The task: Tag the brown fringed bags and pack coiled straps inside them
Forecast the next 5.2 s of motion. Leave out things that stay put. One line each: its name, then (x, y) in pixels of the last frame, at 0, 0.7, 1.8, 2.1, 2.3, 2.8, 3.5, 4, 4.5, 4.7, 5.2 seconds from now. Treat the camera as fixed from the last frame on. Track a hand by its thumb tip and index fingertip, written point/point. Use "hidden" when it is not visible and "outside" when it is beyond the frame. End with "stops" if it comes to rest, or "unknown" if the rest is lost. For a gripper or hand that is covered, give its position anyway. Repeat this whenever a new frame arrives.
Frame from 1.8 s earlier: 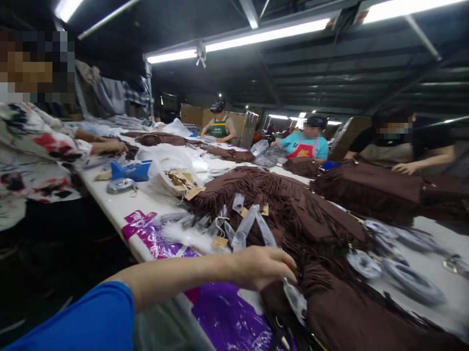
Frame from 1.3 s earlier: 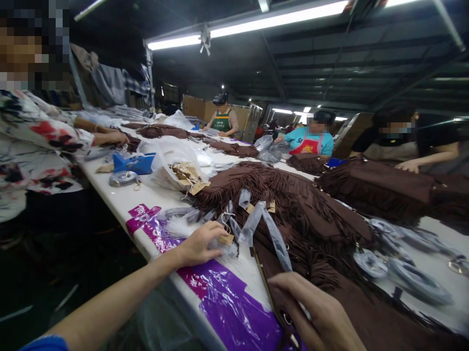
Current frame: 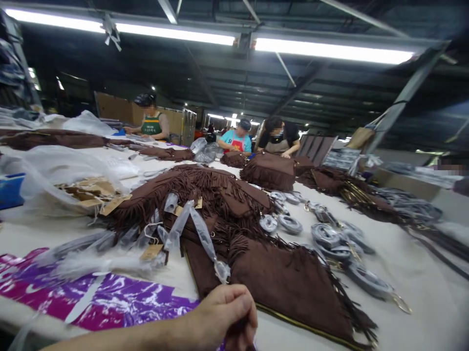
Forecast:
brown fringed bag: (289, 285) (289, 285) (296, 285) (297, 288) (297, 290) (297, 287) (297, 289) (304, 294) (292, 282) (285, 281) (292, 286)
coiled strap in plastic wrap: (268, 223) (268, 223) (268, 223) (268, 223) (268, 223) (268, 223) (268, 223) (268, 223) (270, 220) (253, 218) (219, 234)
left hand: (255, 298)/(255, 318) (267, 336)/(271, 320) (247, 246)/(245, 252) (249, 255)/(263, 266) (247, 265)/(261, 276) (254, 272)/(255, 268) (253, 270)/(255, 274) (273, 247)/(271, 257) (272, 228)/(270, 225) (247, 225)/(249, 223) (246, 242)/(241, 240)

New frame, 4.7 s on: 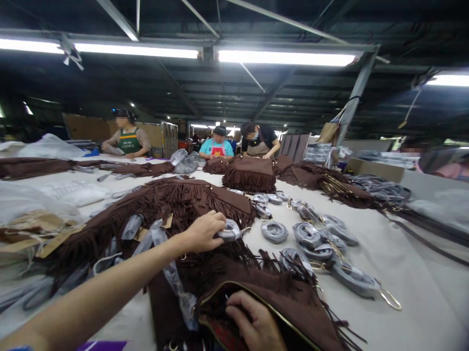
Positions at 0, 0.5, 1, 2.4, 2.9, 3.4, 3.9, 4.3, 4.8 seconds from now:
brown fringed bag: (264, 304) (266, 312) (277, 331) (275, 333) (268, 330) (266, 330) (266, 330) (265, 326) (259, 331)
coiled strap in plastic wrap: (228, 230) (192, 255) (194, 277) (190, 286) (200, 285) (200, 286) (200, 286) (201, 287) (209, 286)
left hand: (220, 241)/(222, 238) (222, 261)/(216, 259) (223, 271)/(224, 275) (229, 278)/(231, 288) (241, 306)/(242, 317) (239, 304)/(239, 319) (238, 305)/(238, 318) (240, 303)/(238, 316) (198, 279)/(206, 273)
right hand: (229, 305)/(228, 313) (228, 307)/(225, 310) (230, 294)/(236, 314) (254, 323)/(252, 317) (250, 305)/(249, 304) (247, 302)/(243, 308) (246, 307)/(240, 315) (245, 305)/(237, 310) (261, 321)/(250, 312)

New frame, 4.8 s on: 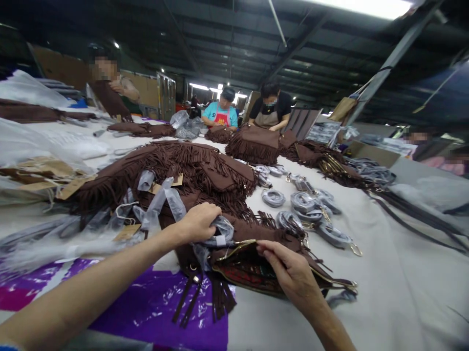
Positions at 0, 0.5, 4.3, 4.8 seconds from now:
coiled strap in plastic wrap: (220, 231) (260, 301) hidden hidden
brown fringed bag: (224, 172) (224, 172) (216, 171) (217, 182)
left hand: (211, 225)/(217, 222) (252, 317)/(278, 300) (194, 149)/(191, 145) (244, 199)/(242, 199)
right hand: (266, 253)/(257, 248) (250, 311)/(249, 294) unknown

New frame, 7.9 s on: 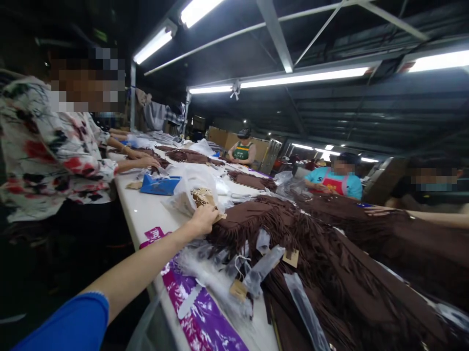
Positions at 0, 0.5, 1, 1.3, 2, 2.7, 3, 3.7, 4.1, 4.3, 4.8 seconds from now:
brown fringed bag: (374, 317) (374, 317) (374, 317) (374, 317) (374, 317) (374, 317) (374, 317) hidden outside outside outside
kraft paper tag with string: hidden (216, 198) outside outside outside outside outside outside outside outside outside
left hand: (212, 221)/(216, 218) (224, 192)/(225, 196) outside/(382, 345) outside outside outside outside outside outside outside outside

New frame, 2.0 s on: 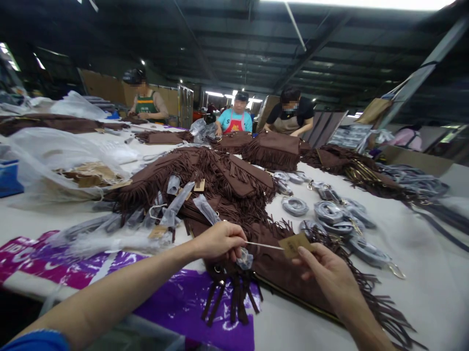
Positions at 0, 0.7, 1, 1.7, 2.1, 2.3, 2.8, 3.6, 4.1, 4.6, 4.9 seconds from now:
brown fringed bag: (300, 273) (300, 273) (300, 273) (305, 268) (299, 264) (296, 264) (296, 262) (289, 258) stops
kraft paper tag with string: (295, 246) (264, 261) (267, 259) (269, 261) (260, 260) (260, 262) (255, 259) hidden hidden hidden (263, 262)
left hand: (248, 246)/(244, 250) (247, 240)/(249, 241) (243, 238)/(247, 237) (237, 257)/(241, 256) (232, 255)/(234, 250) (230, 250)/(231, 249) (229, 245)/(235, 245) (234, 237)/(242, 236) (233, 250)/(229, 249) (239, 244)/(236, 248) (233, 231)/(230, 235)
right hand: (297, 247)/(296, 248) (247, 239)/(246, 246) (255, 235)/(258, 243) (259, 237)/(262, 245) (252, 246)/(255, 255) (250, 247)/(253, 257) (248, 244)/(248, 254) (240, 241)/(239, 247) (238, 240)/(244, 251) (239, 238)/(245, 249) (247, 236)/(245, 238)

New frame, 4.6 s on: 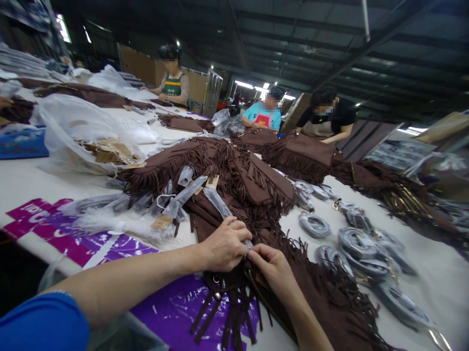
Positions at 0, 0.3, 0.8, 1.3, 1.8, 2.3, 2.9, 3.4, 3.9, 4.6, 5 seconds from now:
brown fringed bag: (304, 288) (305, 286) (311, 291) (311, 292) (312, 294) stops
kraft paper tag with string: hidden (269, 286) (264, 281) (258, 277) (259, 277) (258, 277) (259, 278) (260, 280) (256, 282) (258, 281) (261, 279)
left hand: (244, 255)/(241, 258) (240, 241)/(237, 245) (249, 242)/(244, 247) (251, 249)/(250, 253) (252, 247)/(251, 255) (252, 246)/(248, 255) (248, 245)/(246, 253) (248, 244)/(248, 253) (246, 242)/(246, 251) (241, 258)/(248, 261) (250, 256)/(249, 262)
right hand: (247, 251)/(250, 264) (256, 251)/(252, 251) (250, 247)/(246, 252) (255, 243)/(253, 251) (256, 242)/(253, 249) (257, 242)/(254, 251) (260, 240)/(255, 254) (259, 250)/(254, 246) (254, 269)/(246, 262) (252, 260)/(253, 271) (259, 250)/(257, 258)

